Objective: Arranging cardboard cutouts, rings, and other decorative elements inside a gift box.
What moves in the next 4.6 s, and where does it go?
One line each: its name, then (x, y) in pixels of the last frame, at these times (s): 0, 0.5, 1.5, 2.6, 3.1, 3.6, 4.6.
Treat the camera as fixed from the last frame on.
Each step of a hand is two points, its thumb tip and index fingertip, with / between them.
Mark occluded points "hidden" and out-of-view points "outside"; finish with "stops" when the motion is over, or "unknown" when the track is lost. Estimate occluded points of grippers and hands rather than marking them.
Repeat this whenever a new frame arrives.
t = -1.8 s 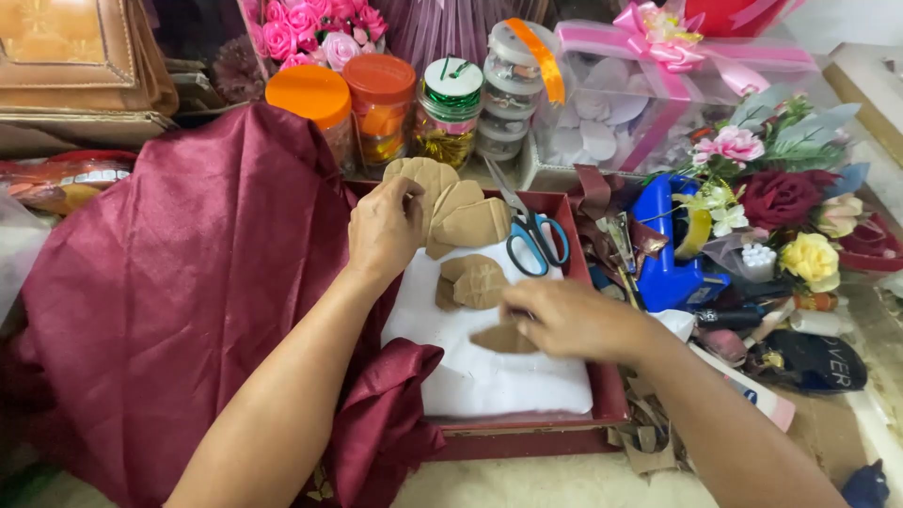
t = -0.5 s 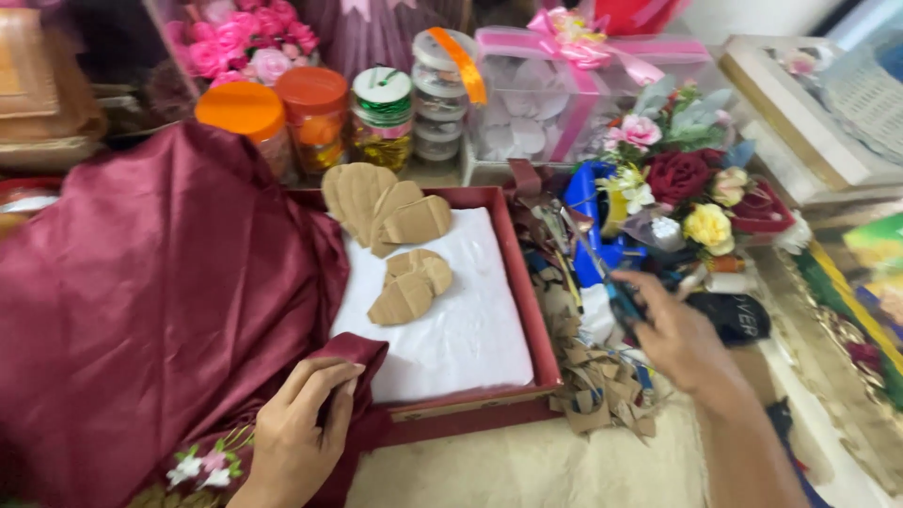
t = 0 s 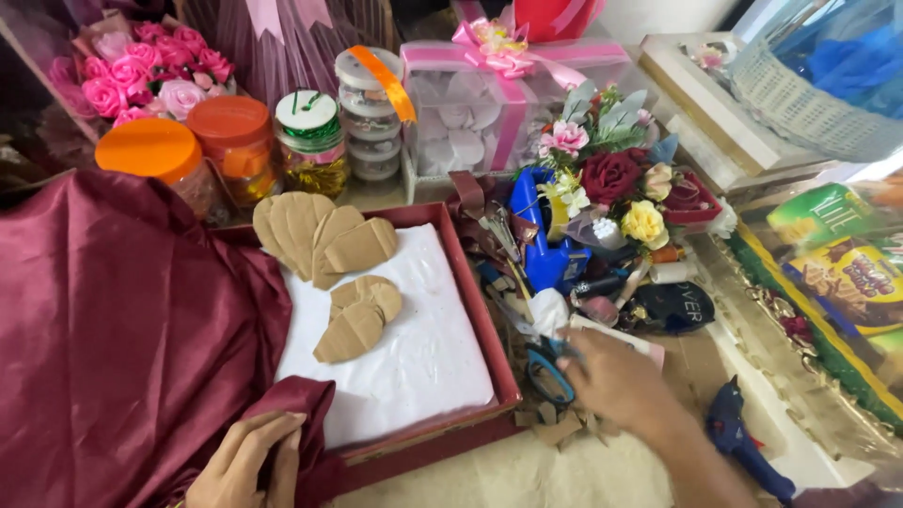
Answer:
red velvet box: (690, 199) (688, 196) (677, 197) (677, 197) (677, 197) (672, 193) (656, 112)
right hand: (561, 362)/(556, 334) (705, 200)/(701, 189) (651, 139)/(644, 151) (624, 164)/(634, 167) (689, 171)/(665, 154) (675, 209)/(674, 165) (644, 132)/(673, 97)

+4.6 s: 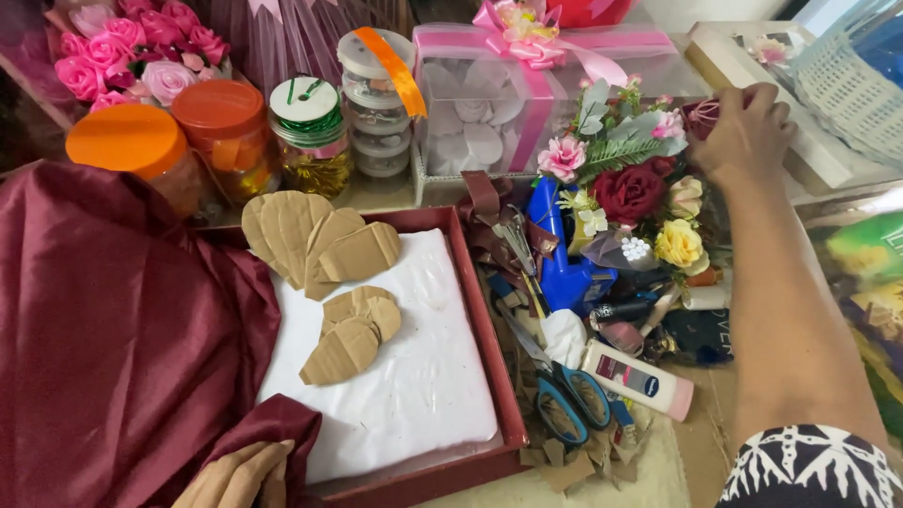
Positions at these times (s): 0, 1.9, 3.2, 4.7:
clear plastic container: hidden hidden (403, 413) (373, 422)
left hand: (277, 451)/(287, 441) (269, 458)/(275, 435) (361, 400)/(370, 403) (312, 390)/(326, 381)

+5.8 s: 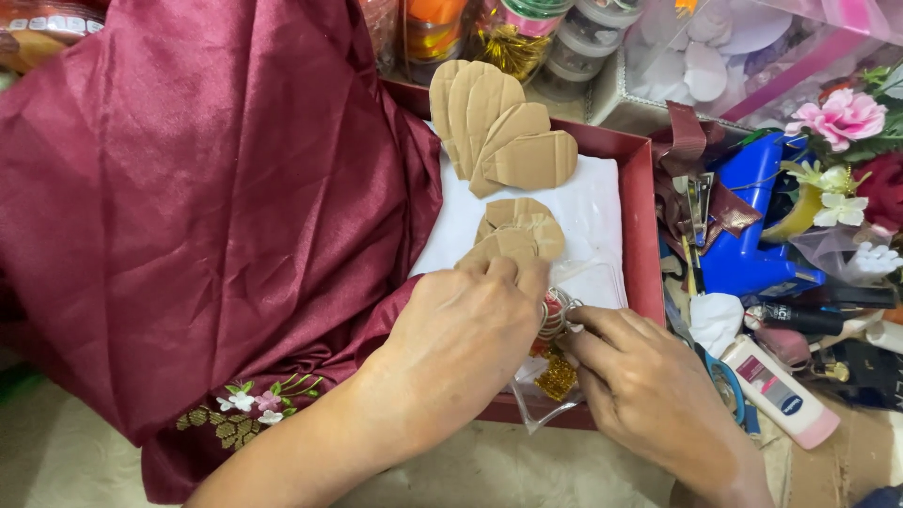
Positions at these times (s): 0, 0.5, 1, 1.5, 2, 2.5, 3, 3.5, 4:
clear plastic container: (553, 350) (550, 345) (551, 340) (553, 339) (549, 333) (547, 336) (514, 341) (543, 337) (512, 344)
gold glitter ribbon: (556, 375) (556, 375) (548, 373) (549, 369) (590, 342) (596, 309) (546, 344) (680, 331) (548, 336)
gold rose ornament with red ribbon: (562, 331) (562, 331) (562, 331) (562, 331) (562, 331) (562, 331) (562, 331) (614, 312) (547, 321)
bunch of metal rings: (555, 315) (559, 314) (551, 307) (554, 304) (555, 298) (546, 303) (536, 308) (527, 312) hidden
left hand: (507, 301)/(527, 287) (526, 314)/(521, 319) (510, 315)/(506, 319) (517, 309)/(513, 313) (501, 294)/(501, 296) (513, 296)/(518, 294) (523, 298)/(516, 309) (498, 301)/(508, 305) (521, 315)/(529, 299)
right hand: (586, 359)/(564, 343) (577, 373)/(552, 353) (590, 371)/(563, 344) (590, 381)/(565, 344) (633, 355)/(588, 314) (611, 329)/(593, 278) (570, 365)/(577, 321) (657, 302)/(651, 297) (584, 351)/(584, 302)

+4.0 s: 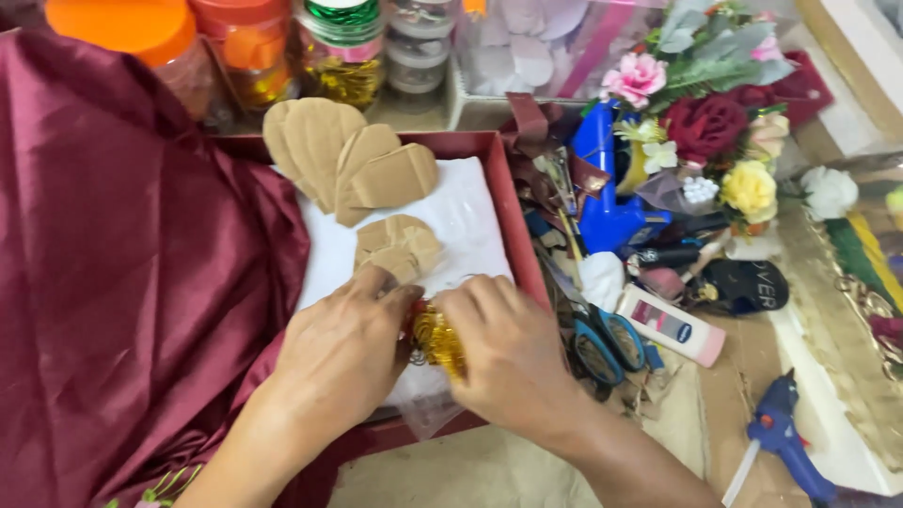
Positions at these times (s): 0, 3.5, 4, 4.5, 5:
blue-handled scissors: (594, 326) (659, 368) (599, 362) (575, 328) (575, 328)
clear plastic container: (429, 356) (414, 322) stops
gold glitter ribbon: (443, 341) (426, 308) stops
pink lotion bottle: (670, 326) (670, 326) (670, 326) (670, 326) (640, 315)
right hand: (460, 350)/(444, 304) (669, 384)/(653, 354) (611, 377)/(604, 351) (597, 308)/(609, 292) (641, 300)/(631, 288)

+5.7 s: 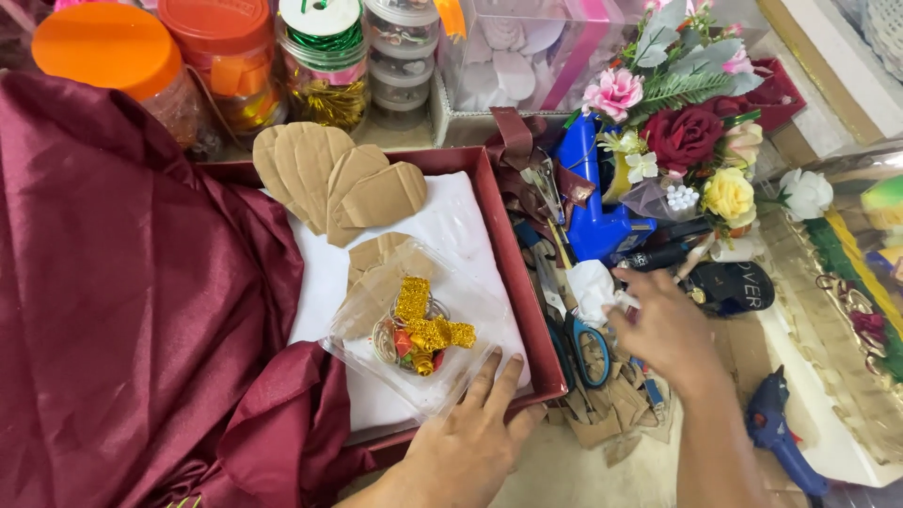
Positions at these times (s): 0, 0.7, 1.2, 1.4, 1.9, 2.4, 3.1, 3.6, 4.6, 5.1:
crumpled white tissue: (593, 289) (601, 291) (589, 300) (606, 292) (878, 251) (781, 218) (738, 142) (800, 132) (770, 163) hidden
artificial flower bouquet: (681, 127) (681, 127) (681, 127) (681, 127) (681, 127) (681, 127) (653, 103) (662, 109) (662, 109) (698, 70)
pink lotion bottle: (626, 306) (654, 318) (675, 327) stops
left hand: (518, 421)/(533, 409) (508, 445)/(536, 403) (501, 459)/(536, 402) (499, 464)/(535, 403) (498, 470)/(532, 406) (494, 465)/(535, 407) (516, 437)/(540, 407) (536, 417)/(540, 408) (516, 428)/(540, 407) (517, 428)/(538, 407)
right hand: (606, 307)/(617, 270) (628, 300)/(625, 298) (610, 304)/(600, 285) (621, 289)/(608, 277) (884, 259)/outside (794, 217)/(781, 197) (737, 144)/(732, 106) (830, 146)/(802, 117) (682, 200)/(656, 198) (710, 150)/(704, 128)

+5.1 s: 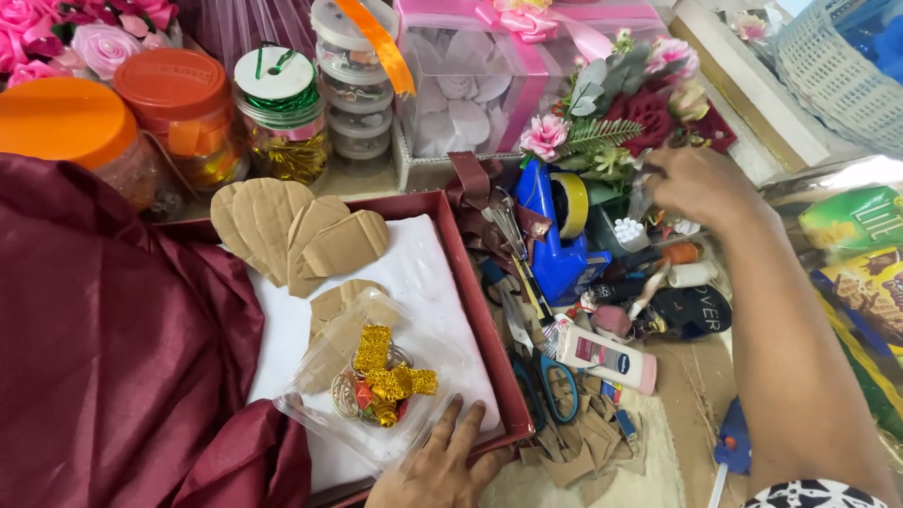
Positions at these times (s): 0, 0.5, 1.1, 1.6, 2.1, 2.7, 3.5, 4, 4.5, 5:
clear plastic container: (371, 384) (371, 384) (371, 384) (360, 394) (388, 388) (400, 384) (392, 378) (398, 391) (381, 384) (389, 391)
gold glitter ribbon: (387, 367) (387, 367) (387, 367) (369, 354) (415, 327) (415, 336) (445, 348) (457, 346) hidden hidden
gold rose ornament with red ribbon: (378, 404) (378, 404) (378, 404) (378, 404) (378, 404) (378, 404) (380, 372) (401, 370) (385, 381) (396, 369)
artificial flower bouquet: (631, 113) (629, 129) (626, 142) stops
left hand: (487, 470)/(508, 446) (480, 474)/(502, 452) (485, 487)/(501, 456) (308, 384)/(311, 331) (315, 400)/(319, 368) (392, 419)/(341, 375) (352, 360)/(342, 356) (363, 365)/(347, 365) (355, 388)/(361, 355) (365, 399)/(364, 359)
right hand: (648, 185)/(643, 164) (641, 200)/(656, 180) (551, 385)/(540, 358) (383, 401)/(378, 364) (429, 343)/(414, 342) (436, 359)/(424, 345) (408, 369)/(399, 343) (417, 353)/(426, 351) (410, 363)/(422, 365) (409, 338)/(410, 345)

